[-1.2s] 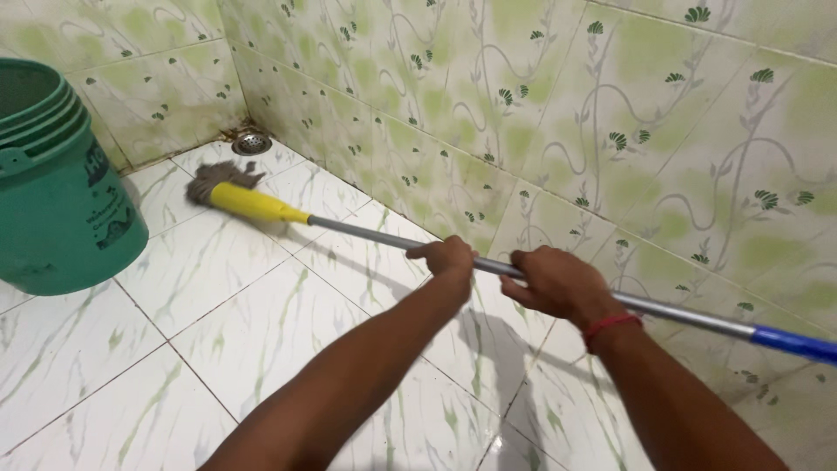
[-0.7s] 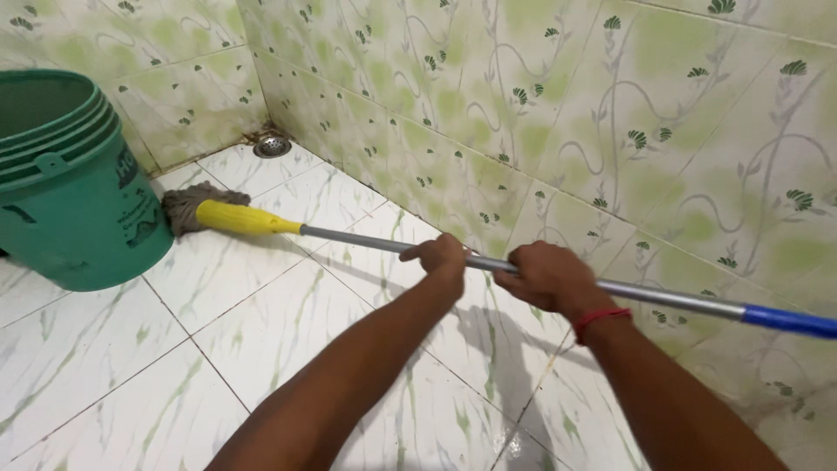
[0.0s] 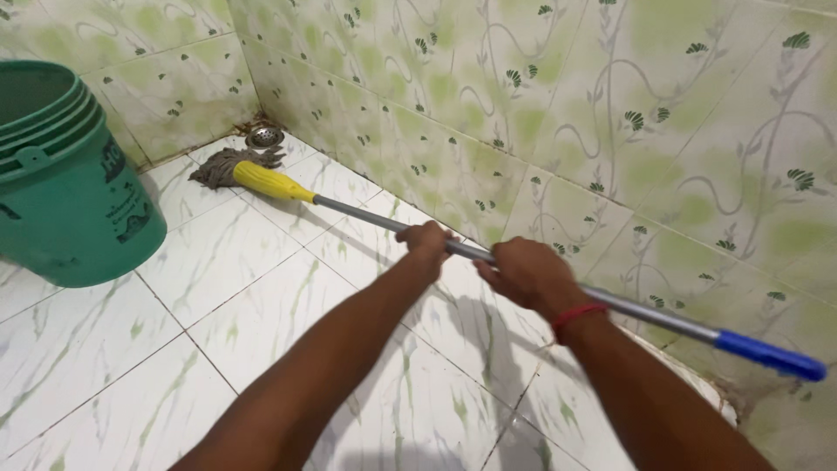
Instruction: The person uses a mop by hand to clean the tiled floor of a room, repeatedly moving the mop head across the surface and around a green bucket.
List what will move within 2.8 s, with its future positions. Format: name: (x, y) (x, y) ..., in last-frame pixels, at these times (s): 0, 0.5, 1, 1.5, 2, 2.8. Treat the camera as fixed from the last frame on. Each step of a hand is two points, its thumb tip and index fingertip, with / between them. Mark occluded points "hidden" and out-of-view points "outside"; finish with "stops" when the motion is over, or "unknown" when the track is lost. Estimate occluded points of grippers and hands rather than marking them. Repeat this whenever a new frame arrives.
mop with yellow head, grey strings and blue-tipped metal handle: (468, 251) (528, 269) (423, 247) (504, 212) (505, 268) (438, 262)
left hand: (433, 228)/(401, 239) (487, 248)/(456, 267) (382, 214)/(391, 220) (444, 196)/(454, 197) (448, 232)/(460, 241) (373, 229)/(397, 233)
right hand: (478, 267)/(500, 274) (556, 287)/(586, 287) (439, 258)/(455, 258) (532, 200)/(557, 237) (531, 268)/(542, 293) (451, 264)/(486, 295)

